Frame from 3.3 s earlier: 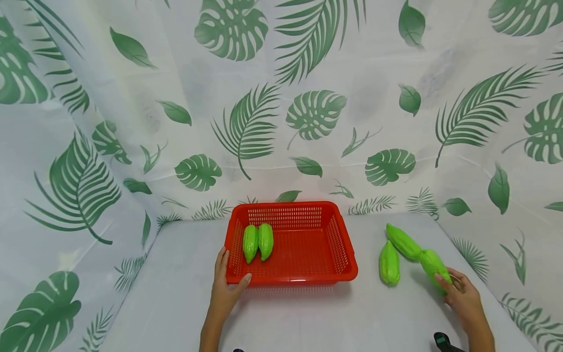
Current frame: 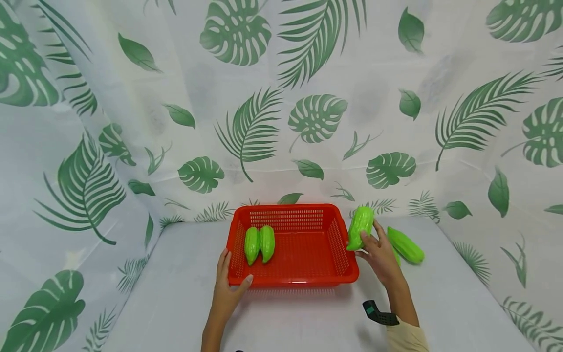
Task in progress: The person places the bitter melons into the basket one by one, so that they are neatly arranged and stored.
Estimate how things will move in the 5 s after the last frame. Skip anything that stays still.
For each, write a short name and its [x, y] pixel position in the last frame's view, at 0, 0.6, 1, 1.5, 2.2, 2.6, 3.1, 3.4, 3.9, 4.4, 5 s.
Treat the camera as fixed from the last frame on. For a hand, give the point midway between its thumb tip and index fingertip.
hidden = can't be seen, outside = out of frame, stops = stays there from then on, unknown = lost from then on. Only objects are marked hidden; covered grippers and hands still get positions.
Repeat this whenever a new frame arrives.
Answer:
green bitter melon: [360, 227] [341, 221] [326, 218] [308, 223] [291, 235] [289, 238] [287, 245] [286, 245] [282, 243] stops
right hand: [375, 224] [355, 216] [336, 217] [317, 220] [301, 233] [301, 240] [297, 244] [295, 243] [291, 242] stops

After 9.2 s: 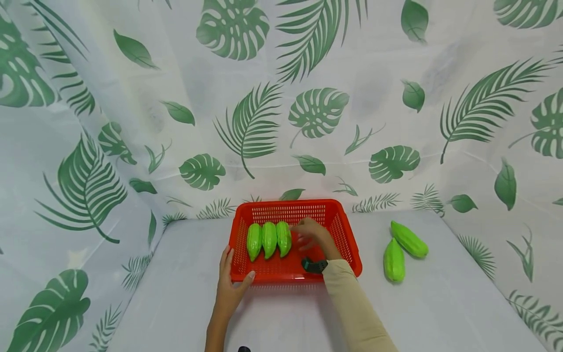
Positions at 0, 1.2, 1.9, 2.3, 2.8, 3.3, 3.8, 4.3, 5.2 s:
right hand: [302, 227] [397, 244] [402, 267] [397, 266] [400, 264] [403, 264] [404, 263] [404, 262] [412, 263]

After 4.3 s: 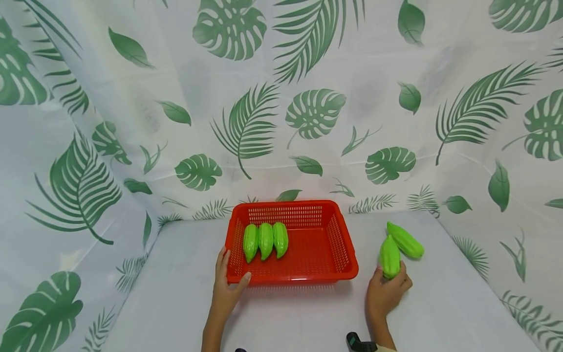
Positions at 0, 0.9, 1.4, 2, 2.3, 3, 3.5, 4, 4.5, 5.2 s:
green bitter melon: [390, 257] [394, 261] [394, 251] [392, 252] [391, 253] [386, 261] [380, 249] [376, 243] [365, 228] [315, 217]
right hand: [400, 263] [408, 263] [415, 253] [416, 245] [416, 244] [411, 242] [397, 237] [391, 233] [380, 217] [324, 210]

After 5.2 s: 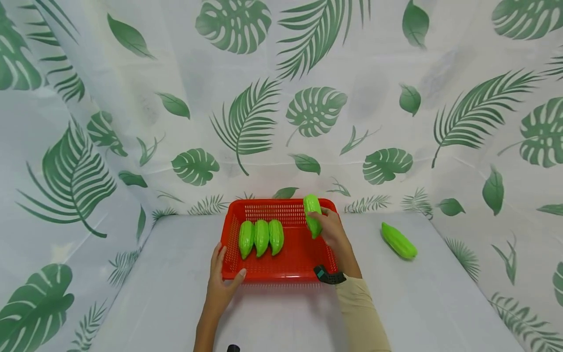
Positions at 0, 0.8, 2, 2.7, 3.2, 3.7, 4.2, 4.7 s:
green bitter melon: [312, 215] [293, 233] [290, 238] stops
right hand: [321, 209] [303, 230] stops

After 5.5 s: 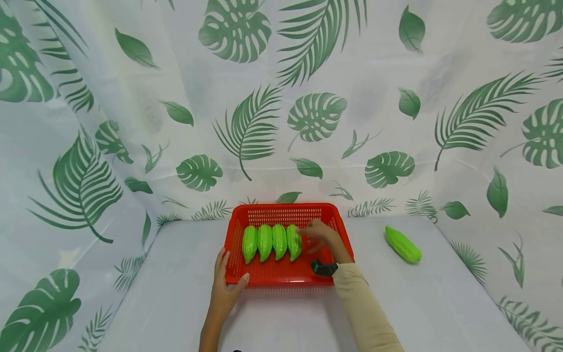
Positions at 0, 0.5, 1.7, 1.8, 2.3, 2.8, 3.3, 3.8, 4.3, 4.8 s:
right hand: [311, 232] [325, 219] [426, 255] [424, 254] [419, 250] [418, 249] [421, 250] [428, 247] unknown

